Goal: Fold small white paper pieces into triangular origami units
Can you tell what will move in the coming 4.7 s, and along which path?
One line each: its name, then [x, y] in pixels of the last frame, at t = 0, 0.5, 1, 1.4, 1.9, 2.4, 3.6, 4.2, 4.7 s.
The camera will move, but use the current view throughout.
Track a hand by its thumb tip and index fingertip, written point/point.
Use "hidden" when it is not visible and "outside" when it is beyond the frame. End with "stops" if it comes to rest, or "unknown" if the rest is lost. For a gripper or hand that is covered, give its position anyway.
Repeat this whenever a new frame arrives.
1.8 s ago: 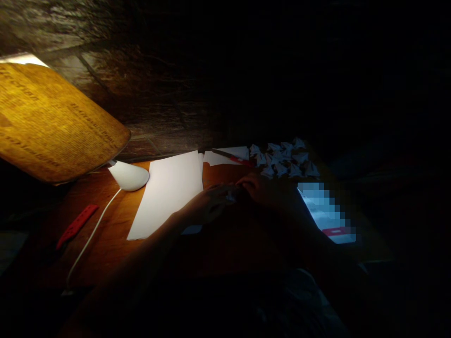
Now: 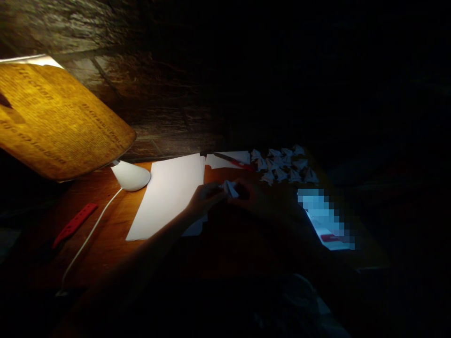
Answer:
right hand: [227, 201]/[230, 191] [229, 190]/[233, 192] [231, 191]/[228, 183] [231, 195]/[228, 194] [233, 199]/[231, 201] [231, 198]/[230, 187] [231, 192]/[224, 176] [233, 195]/[229, 176] [229, 195]/[230, 175]

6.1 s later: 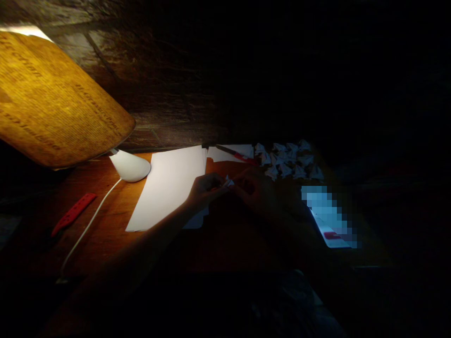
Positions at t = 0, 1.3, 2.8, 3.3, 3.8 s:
right hand: [231, 186]/[233, 182] [230, 190]/[233, 188] [232, 190]/[232, 190] [233, 188]/[230, 190] [233, 187]/[228, 191]

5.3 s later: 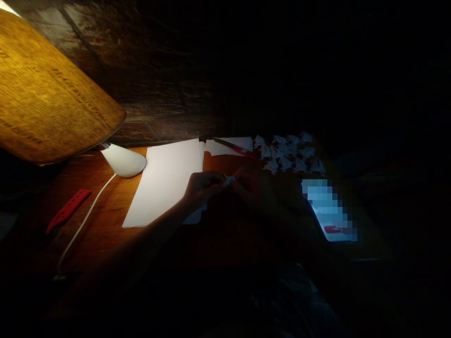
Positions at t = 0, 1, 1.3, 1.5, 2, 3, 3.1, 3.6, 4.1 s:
right hand: [231, 181]/[232, 187] [231, 182]/[232, 185] [232, 181]/[232, 186] [230, 183]/[231, 185] [231, 181]/[229, 176] [233, 179]/[234, 185] [231, 181]/[232, 184] [231, 180]/[229, 174] [230, 182]/[230, 176]

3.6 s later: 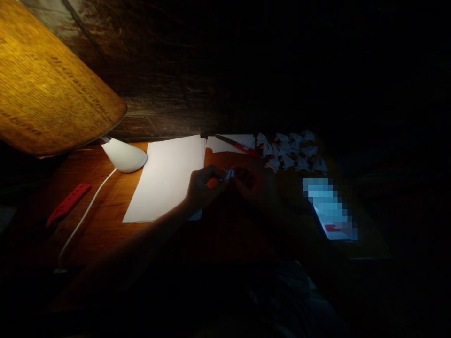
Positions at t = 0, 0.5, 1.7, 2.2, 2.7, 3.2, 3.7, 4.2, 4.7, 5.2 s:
right hand: [233, 178]/[231, 171] [232, 179]/[231, 173] [234, 176]/[229, 172] [234, 175]/[230, 170] [234, 175]/[230, 171] [234, 175]/[231, 173] [231, 176]/[232, 175] [234, 177]/[234, 177] [230, 178]/[236, 183] [234, 169]/[235, 167]

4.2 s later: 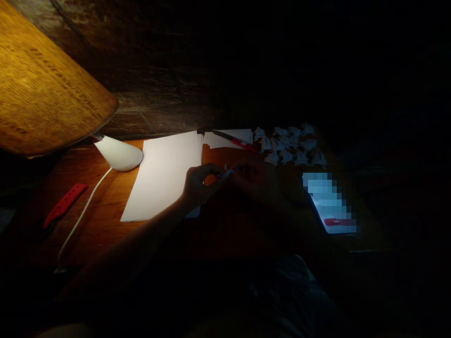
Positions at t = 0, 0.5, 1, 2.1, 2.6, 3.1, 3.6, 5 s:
right hand: [232, 173]/[231, 173] [228, 174]/[234, 179] [231, 165]/[232, 163] [230, 174]/[229, 177] [225, 175]/[226, 172] [231, 170]/[238, 177] [232, 170]/[236, 175] [227, 176]/[231, 162]

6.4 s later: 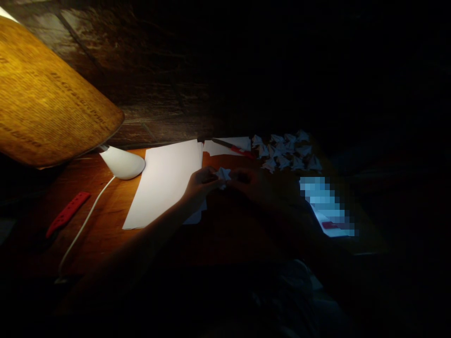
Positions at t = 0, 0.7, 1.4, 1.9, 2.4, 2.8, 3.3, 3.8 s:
small folded white paper piece: [223, 177] [227, 174] [227, 186] [228, 184] [229, 180] [228, 178] hidden hidden
left hand: [227, 182]/[219, 178] [221, 182]/[224, 179] [226, 193]/[233, 181] [227, 194]/[233, 185] [226, 192]/[233, 181] [225, 188]/[230, 182] [222, 184]/[230, 185] unknown
right hand: [225, 182]/[229, 181] [227, 184]/[229, 174] [233, 186]/[233, 186] [234, 186]/[232, 186] [234, 182]/[234, 185] [232, 180]/[232, 182] [232, 178]/[232, 182] [231, 176]/[235, 179]

